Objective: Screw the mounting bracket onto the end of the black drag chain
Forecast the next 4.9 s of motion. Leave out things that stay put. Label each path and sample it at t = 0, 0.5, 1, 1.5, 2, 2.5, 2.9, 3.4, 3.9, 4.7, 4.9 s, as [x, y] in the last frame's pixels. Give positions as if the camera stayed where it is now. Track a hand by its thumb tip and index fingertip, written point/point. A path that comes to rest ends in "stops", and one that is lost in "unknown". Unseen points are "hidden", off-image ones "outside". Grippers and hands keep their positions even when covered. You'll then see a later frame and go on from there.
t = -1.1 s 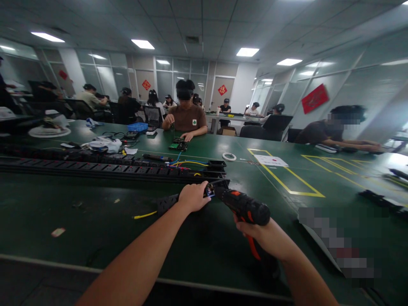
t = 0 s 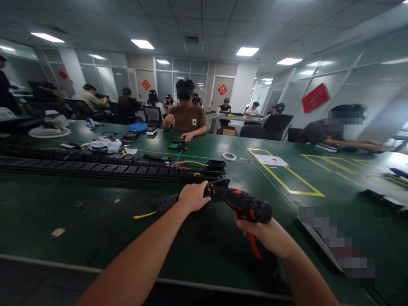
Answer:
right hand: [238, 222]/[237, 222] [240, 222]/[237, 220] [240, 222]/[238, 221] [240, 222]/[238, 220] [240, 221]/[238, 221] [240, 222]/[237, 219] [238, 219]/[236, 217] [234, 217]/[231, 211] [238, 214]/[234, 210] [237, 215]/[237, 218] [238, 216]/[238, 218]

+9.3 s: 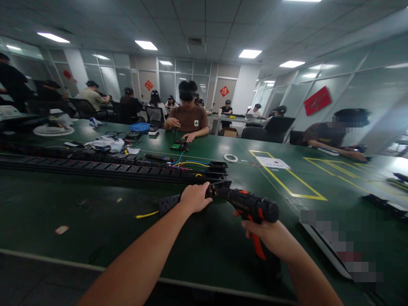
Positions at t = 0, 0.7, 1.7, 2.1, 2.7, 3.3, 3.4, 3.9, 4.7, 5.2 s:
right hand: [243, 221]/[238, 214] [242, 221]/[240, 220] [241, 222]/[241, 222] [241, 222]/[241, 223] [241, 222]/[238, 218] [241, 223]/[239, 221] stops

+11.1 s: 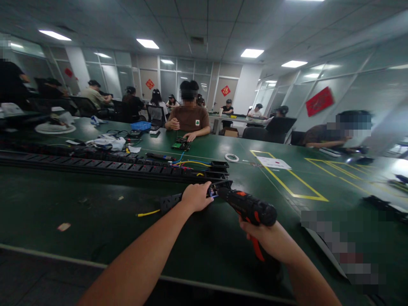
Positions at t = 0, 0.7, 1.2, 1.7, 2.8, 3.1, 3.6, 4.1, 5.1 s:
right hand: [242, 223]/[241, 224] [242, 225]/[239, 220] [243, 224]/[241, 221] [242, 223]/[241, 222] [242, 223]/[241, 222] [242, 224]/[238, 218] [244, 226]/[239, 215] [245, 228]/[238, 216] [245, 228]/[240, 222]

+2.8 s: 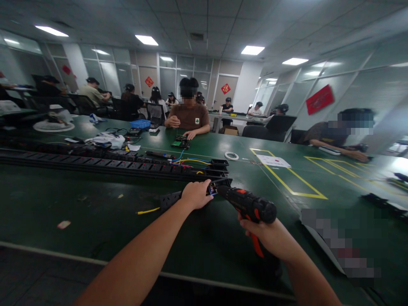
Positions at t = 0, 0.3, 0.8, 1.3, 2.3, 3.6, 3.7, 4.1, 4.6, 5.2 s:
black and orange cordless drill: [252, 207] [250, 207] [255, 211] [252, 211] [251, 214] [253, 217] [256, 222] [283, 227] [280, 225] [287, 221]
left hand: [213, 197]/[211, 181] [213, 197]/[211, 181] [213, 197]/[211, 181] [212, 197]/[211, 181] [212, 197]/[212, 183] [211, 198]/[211, 183] [210, 197]/[210, 182] [213, 197]/[211, 181] [211, 194]/[214, 182] [214, 198]/[218, 187]
right hand: [241, 220]/[240, 219] [241, 221]/[237, 215] [244, 223]/[238, 212] [244, 225]/[237, 214] [244, 225]/[239, 219] [246, 229]/[241, 225] [248, 233]/[243, 228] [266, 239]/[259, 223] [265, 233]/[258, 220] [268, 229]/[261, 216]

